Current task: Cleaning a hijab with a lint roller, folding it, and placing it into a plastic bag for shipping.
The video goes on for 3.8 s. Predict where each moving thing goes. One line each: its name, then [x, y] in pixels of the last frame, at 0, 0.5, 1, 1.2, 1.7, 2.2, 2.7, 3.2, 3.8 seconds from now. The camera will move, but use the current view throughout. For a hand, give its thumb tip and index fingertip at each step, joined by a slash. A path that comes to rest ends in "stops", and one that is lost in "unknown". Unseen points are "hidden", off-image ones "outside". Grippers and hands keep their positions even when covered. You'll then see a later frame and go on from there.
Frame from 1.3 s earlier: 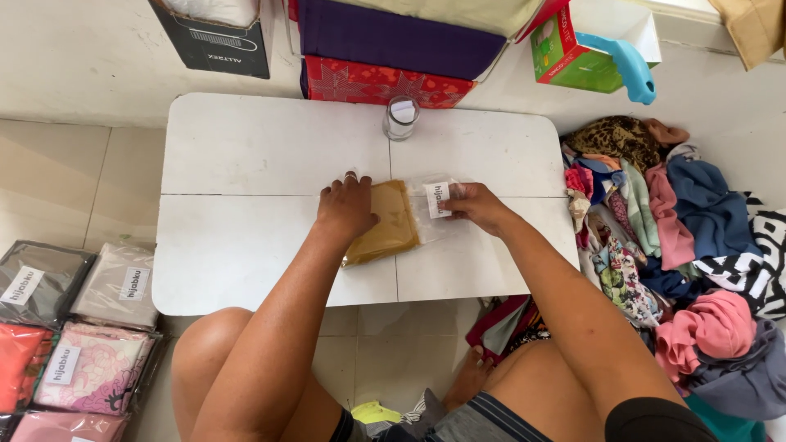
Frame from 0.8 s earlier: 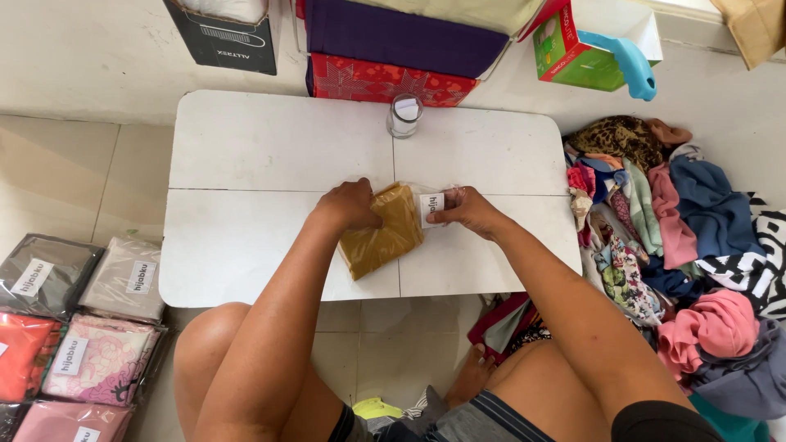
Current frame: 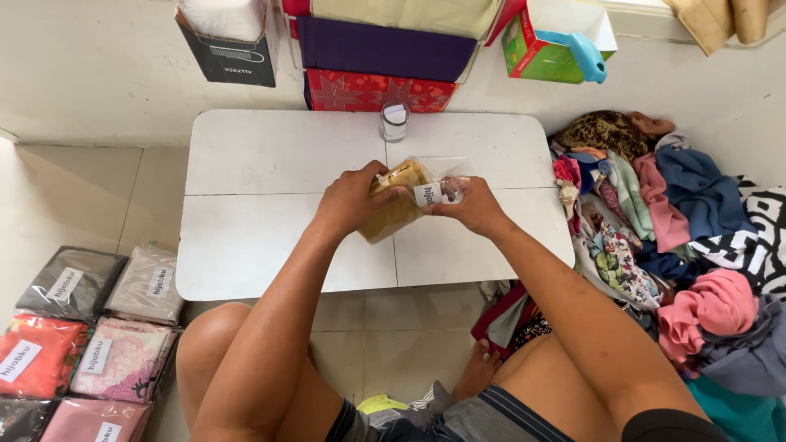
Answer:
mustard hijab in clear plastic bag: [397, 201] [411, 198] [413, 199] [414, 201] [419, 199] [426, 213] [418, 199] [421, 197] [422, 207]
white hijabku paper label: [429, 194] [431, 200] [424, 205] [421, 212] [419, 206] [425, 220] [418, 204] [424, 209] [419, 217]
left hand: [396, 195]/[384, 179] [417, 196]/[400, 179] [422, 198]/[404, 181] [423, 203]/[406, 183] [412, 212]/[403, 180] [415, 227]/[412, 195] [412, 209]/[404, 179] [411, 215]/[401, 173] [400, 190]/[401, 182]
right hand: [427, 217]/[431, 202] [436, 211]/[439, 195] [436, 207]/[441, 205] [431, 208]/[437, 212] [493, 186]/[492, 171] [495, 156]/[493, 166] [514, 179]/[516, 161] [456, 202]/[452, 179] [466, 189]/[462, 182]

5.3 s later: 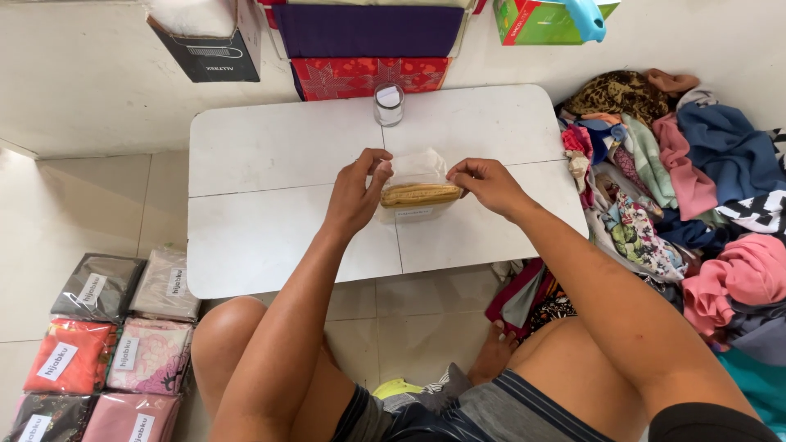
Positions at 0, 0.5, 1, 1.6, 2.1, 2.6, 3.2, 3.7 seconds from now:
mustard hijab in clear plastic bag: [419, 198] [413, 196] [408, 203] [403, 209] [404, 209] [399, 170] [356, 150] [183, 310]
white hijabku paper label: [415, 212] [409, 206] [403, 192] [404, 199] [402, 200] [395, 165] [363, 140] [173, 308]
left hand: [387, 163]/[391, 160] [394, 218]/[385, 191] [389, 202]/[368, 189] [410, 233]/[395, 186] [408, 223]/[377, 180] [377, 171]/[345, 150] [341, 179]/[291, 133] [168, 336]/[135, 320]
right hand: [457, 180]/[449, 177] [437, 217]/[442, 189] [431, 199]/[443, 215] [408, 212]/[411, 176] [415, 206]/[429, 168] [417, 159]/[438, 132] [418, 112]/[407, 101] [319, 167]/[314, 159]

